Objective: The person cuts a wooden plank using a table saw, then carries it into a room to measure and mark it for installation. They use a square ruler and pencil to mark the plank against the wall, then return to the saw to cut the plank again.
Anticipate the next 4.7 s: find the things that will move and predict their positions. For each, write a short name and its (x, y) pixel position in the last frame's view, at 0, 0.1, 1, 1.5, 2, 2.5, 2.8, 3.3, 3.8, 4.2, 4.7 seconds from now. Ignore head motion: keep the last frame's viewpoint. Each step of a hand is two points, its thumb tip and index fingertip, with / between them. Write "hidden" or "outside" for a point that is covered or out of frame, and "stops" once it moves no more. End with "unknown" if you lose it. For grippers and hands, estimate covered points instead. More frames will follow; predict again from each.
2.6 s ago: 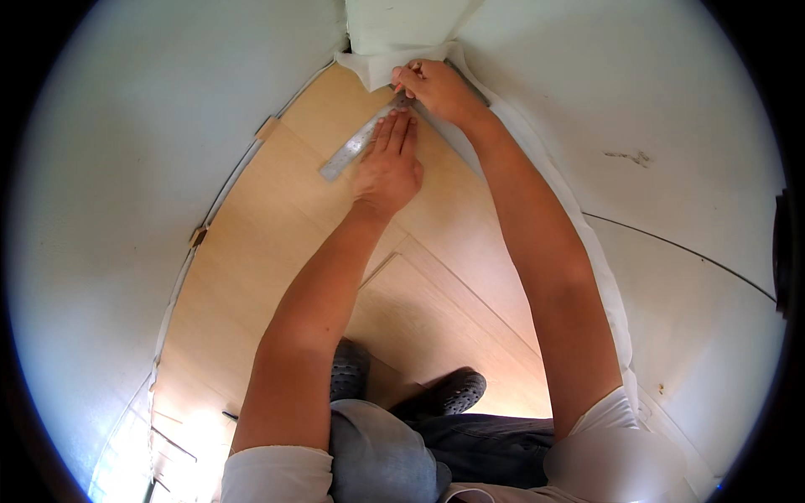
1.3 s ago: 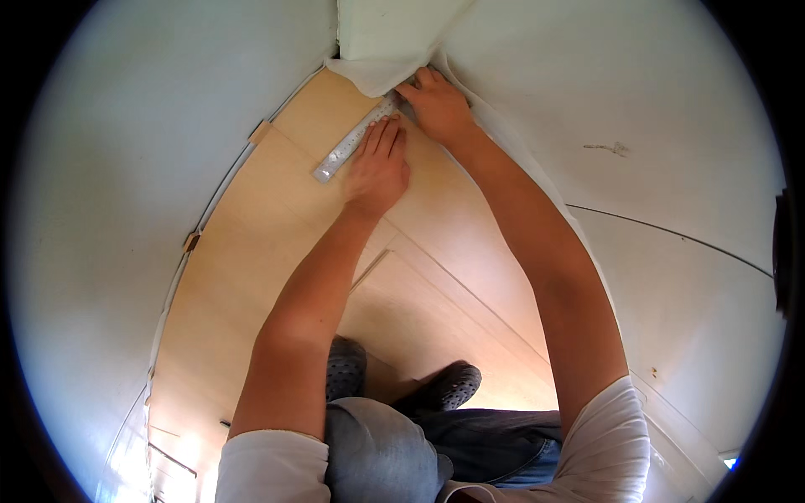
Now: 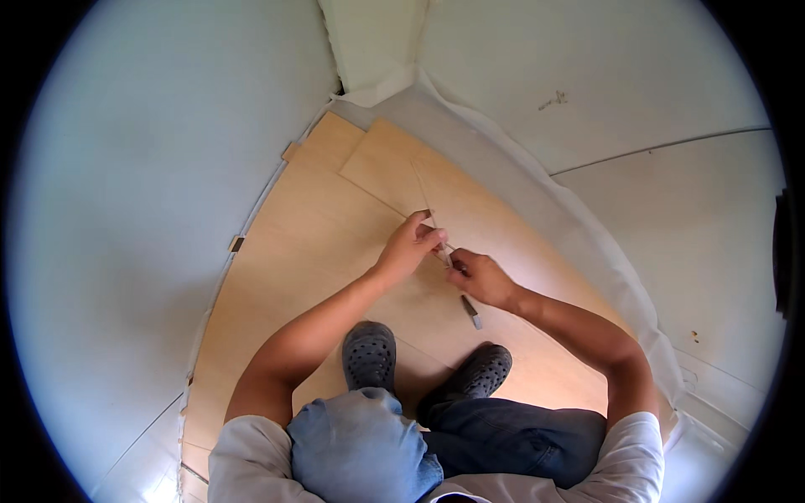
metal square ruler: (436, 233) (421, 226) (305, 165) (309, 163) (307, 162) (306, 160) (306, 160) (303, 163) (304, 164) (304, 165) (320, 196)
red pencil: (454, 250) hidden hidden hidden hidden hidden (450, 217) hidden hidden hidden (460, 217)
left hand: (437, 227)/(435, 221) (428, 226)/(424, 218) (327, 149)/(319, 130) (325, 147)/(320, 128) (324, 145)/(318, 127) (323, 146)/(318, 127) (324, 146)/(319, 127) (322, 150)/(317, 130) (322, 152)/(317, 131) (323, 153)/(318, 133) (332, 192)/(326, 169)
right hand: (442, 273)/(446, 267) (431, 273)/(435, 268) (461, 242)/(449, 216) (463, 240)/(448, 215) (461, 241)/(448, 215) (460, 241)/(448, 216) (461, 242)/(449, 216) (461, 241)/(448, 215) (461, 233)/(449, 215) (450, 223)/(453, 217) (462, 221)/(458, 218)

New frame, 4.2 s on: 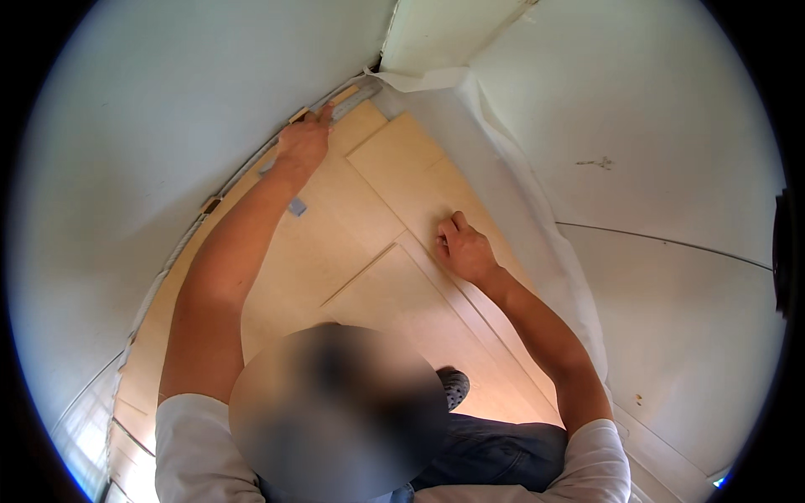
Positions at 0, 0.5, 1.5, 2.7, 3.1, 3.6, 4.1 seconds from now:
metal square ruler: (302, 136) (313, 177) (306, 199) (310, 206) (363, 190) (377, 173) (379, 176)
red pencil: hidden (454, 237) (400, 156) (378, 167) (427, 203) (427, 191) (433, 185)
left hand: (327, 129)/(327, 105) (327, 176)/(327, 149) (316, 203)/(318, 175) (316, 215)/(321, 188) (328, 139)/(338, 146) (352, 141)/(351, 121) (366, 154)/(357, 119)
right hand: (442, 240)/(446, 235) (455, 241)/(451, 237) (387, 155)/(385, 149) (375, 192)/(373, 175) (419, 228)/(417, 216) (418, 218)/(417, 198) (419, 215)/(421, 191)

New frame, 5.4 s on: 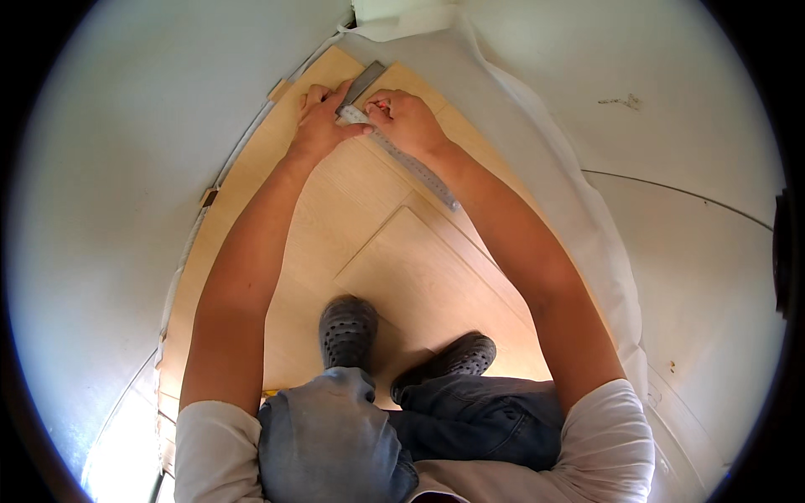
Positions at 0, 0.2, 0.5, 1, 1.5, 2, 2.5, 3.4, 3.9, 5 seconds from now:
metal square ruler: (384, 142) (382, 137) (396, 152) (400, 182) (393, 187) (364, 166) (411, 91) (429, 79) (429, 80) (442, 202)
red pencil: (376, 108) (400, 110) (514, 154) (510, 176) (511, 177) (510, 176) (516, 179) (521, 179) (519, 180) (447, 182)
left hand: (365, 131)/(347, 83) (367, 130)/(348, 80) (375, 142)/(356, 93) (374, 169)/(358, 125) (359, 191)/(360, 168) (373, 196)/(361, 191) (438, 106)/(432, 114) (459, 96)/(458, 100) (459, 96)/(459, 100) (397, 183)/(397, 182)
right hand: (367, 110)/(366, 108) (398, 119)/(394, 106) (495, 173)/(501, 151) (499, 198)/(502, 177) (501, 198)/(504, 180) (502, 198)/(502, 179) (508, 201)/(506, 180) (512, 202)/(509, 181) (512, 203)/(508, 182) (445, 213)/(446, 190)

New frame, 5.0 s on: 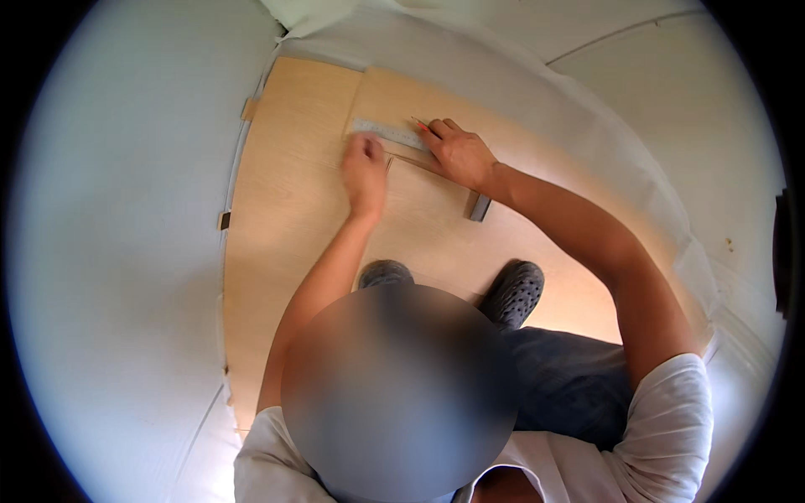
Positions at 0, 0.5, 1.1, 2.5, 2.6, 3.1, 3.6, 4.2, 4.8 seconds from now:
metal square ruler: (425, 146) (416, 145) (416, 149) (416, 152) (430, 153) (493, 156) (467, 155) (395, 175) (333, 105)
red pencil: (421, 126) (414, 117) (385, 130) (422, 134) (437, 129) (502, 134) (477, 132) (411, 151) (451, 115)
left hand: (378, 146)/(378, 145) (348, 130)/(345, 125) (349, 132)/(346, 129) (346, 131)/(344, 131) (341, 132)/(340, 132) (344, 134)/(342, 130) (344, 137)/(339, 127) (385, 149)/(382, 161) (348, 95)/(330, 79)
right hand: (433, 154)/(424, 133) (417, 150)/(408, 129) (373, 129)/(373, 123) (428, 162)/(427, 144) (437, 159)/(437, 144) (490, 160)/(496, 149) (464, 157)/(465, 146) (397, 180)/(397, 162) (447, 147)/(439, 121)

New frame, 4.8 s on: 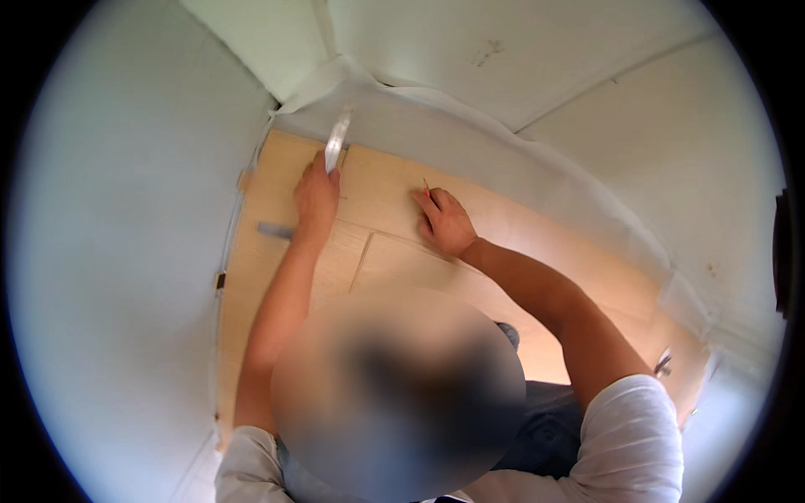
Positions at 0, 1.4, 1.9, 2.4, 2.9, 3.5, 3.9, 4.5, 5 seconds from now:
metal square ruler: (322, 179) (309, 139) (308, 140) (305, 140) (303, 143) stops
red pencil: (429, 190) (416, 200) stops
left hand: (336, 169)/(320, 153) (332, 106)/(316, 97) (333, 105)/(316, 110) (332, 106)/(318, 112) (330, 107)/(318, 115) (329, 109)/(315, 119) stops
right hand: (425, 220)/(418, 196) (420, 229)/(413, 204) stops

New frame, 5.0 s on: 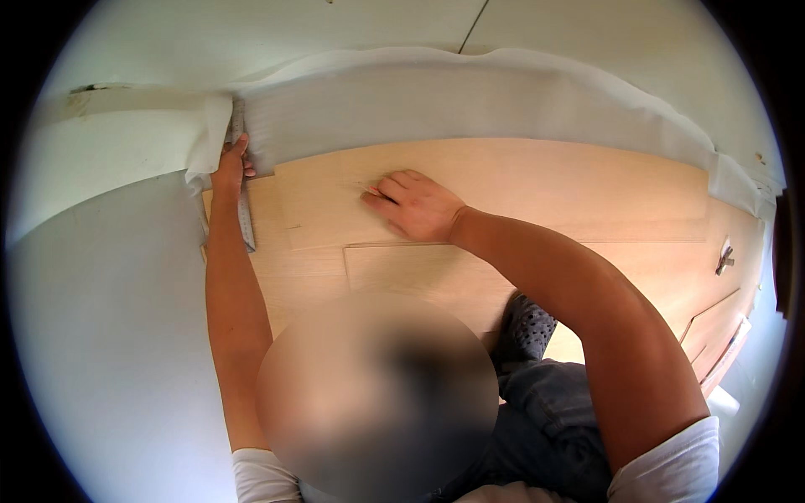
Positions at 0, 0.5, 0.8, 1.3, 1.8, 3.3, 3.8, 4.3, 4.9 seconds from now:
metal square ruler: (243, 184) (257, 211) (332, 245) (362, 232) (356, 229) (344, 243) (316, 252) (309, 234) (311, 224)
red pencil: (372, 191) (376, 184) (377, 176) (390, 153) (358, 153) (360, 149) (349, 174) (350, 159) (361, 167)
left hand: (246, 134)/(240, 150) (262, 160)/(246, 144) (340, 209)/(315, 184) (361, 188)/(331, 172) (356, 190)/(328, 173) (345, 201)/(326, 186) (350, 202)/(341, 212) (371, 223)/(340, 199) (371, 223)/(337, 196)
right hand: (393, 217)/(370, 197) (397, 210)/(375, 192) (400, 203)/(371, 190) (388, 193)/(378, 157) (360, 162)/(359, 150) (349, 156)/(353, 146) (377, 202)/(349, 189) (369, 175)/(355, 166) (384, 182)/(358, 171)

